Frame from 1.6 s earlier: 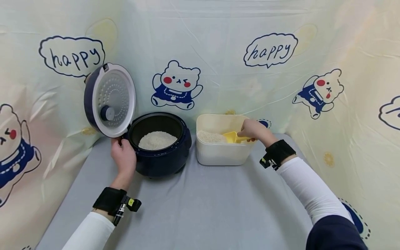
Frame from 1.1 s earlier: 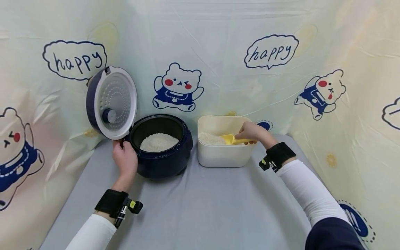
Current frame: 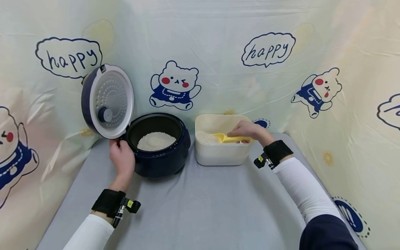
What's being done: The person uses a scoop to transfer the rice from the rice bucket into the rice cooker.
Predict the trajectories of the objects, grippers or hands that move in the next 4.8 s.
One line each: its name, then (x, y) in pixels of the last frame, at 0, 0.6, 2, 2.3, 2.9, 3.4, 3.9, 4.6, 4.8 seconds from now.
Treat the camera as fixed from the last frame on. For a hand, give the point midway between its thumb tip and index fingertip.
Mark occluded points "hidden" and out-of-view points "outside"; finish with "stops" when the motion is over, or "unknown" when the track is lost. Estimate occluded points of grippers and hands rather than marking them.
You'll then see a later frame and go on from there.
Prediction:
yellow plastic scoop: (224, 138) (224, 136) (218, 124) (204, 122) (182, 121) (178, 120) (176, 116) stops
right hand: (227, 138) (230, 133) (226, 128) (212, 125) (188, 123) (183, 123) (182, 120) stops

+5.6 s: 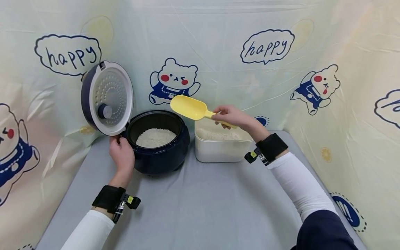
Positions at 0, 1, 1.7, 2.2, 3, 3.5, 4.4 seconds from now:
yellow plastic scoop: (199, 110) (238, 126) (238, 130) (236, 134) (230, 135) (227, 135) (223, 136)
right hand: (206, 118) (243, 127) (243, 130) (238, 133) (228, 134) (227, 135) (223, 135)

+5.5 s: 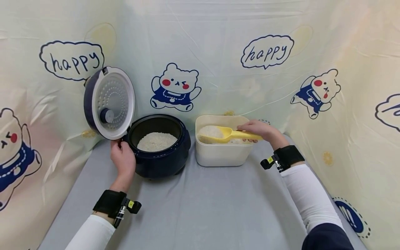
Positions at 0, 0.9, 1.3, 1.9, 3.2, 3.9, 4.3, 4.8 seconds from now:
yellow plastic scoop: (226, 134) (224, 127) (212, 123) (188, 119) (176, 114) (176, 115) (177, 119) (195, 118)
right hand: (234, 132) (231, 128) (218, 125) (193, 119) (182, 118) (183, 118) (186, 122) (203, 122)

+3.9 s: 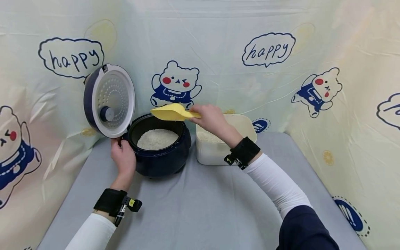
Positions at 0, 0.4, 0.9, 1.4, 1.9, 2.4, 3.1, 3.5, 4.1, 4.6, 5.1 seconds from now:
yellow plastic scoop: (176, 113) (178, 118) (196, 116) (224, 121) (244, 132) (245, 137) (239, 140) (237, 141) (233, 141) (228, 140) (227, 137)
right hand: (183, 117) (187, 121) (204, 121) (232, 126) (250, 130) (245, 130) (237, 137) (236, 139) (233, 140) (230, 140) (231, 136)

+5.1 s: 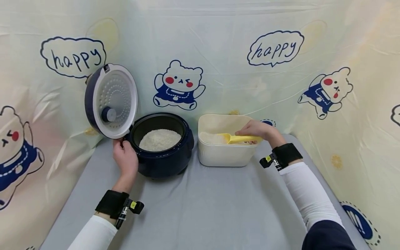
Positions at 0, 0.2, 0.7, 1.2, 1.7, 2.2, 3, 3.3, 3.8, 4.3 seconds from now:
yellow plastic scoop: (231, 139) (230, 136) (230, 132) (231, 126) (222, 123) (196, 121) (178, 126) (177, 125) (175, 118) (174, 115)
right hand: (235, 137) (236, 135) (240, 133) (241, 130) (231, 127) (205, 122) (183, 125) (182, 124) (181, 120) (180, 119)

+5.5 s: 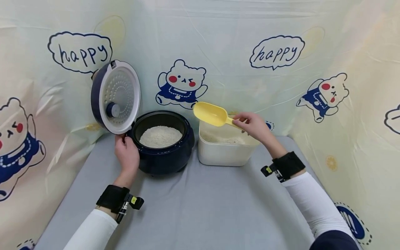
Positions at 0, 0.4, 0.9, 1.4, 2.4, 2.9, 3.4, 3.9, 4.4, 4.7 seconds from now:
yellow plastic scoop: (221, 117) (241, 127) (243, 137) (240, 139) (232, 139) (231, 140) (229, 140) (226, 137) (228, 133) (232, 131)
right hand: (227, 122) (246, 130) (247, 137) (242, 136) (232, 139) (232, 141) (230, 141) (230, 138) (235, 134) (240, 134)

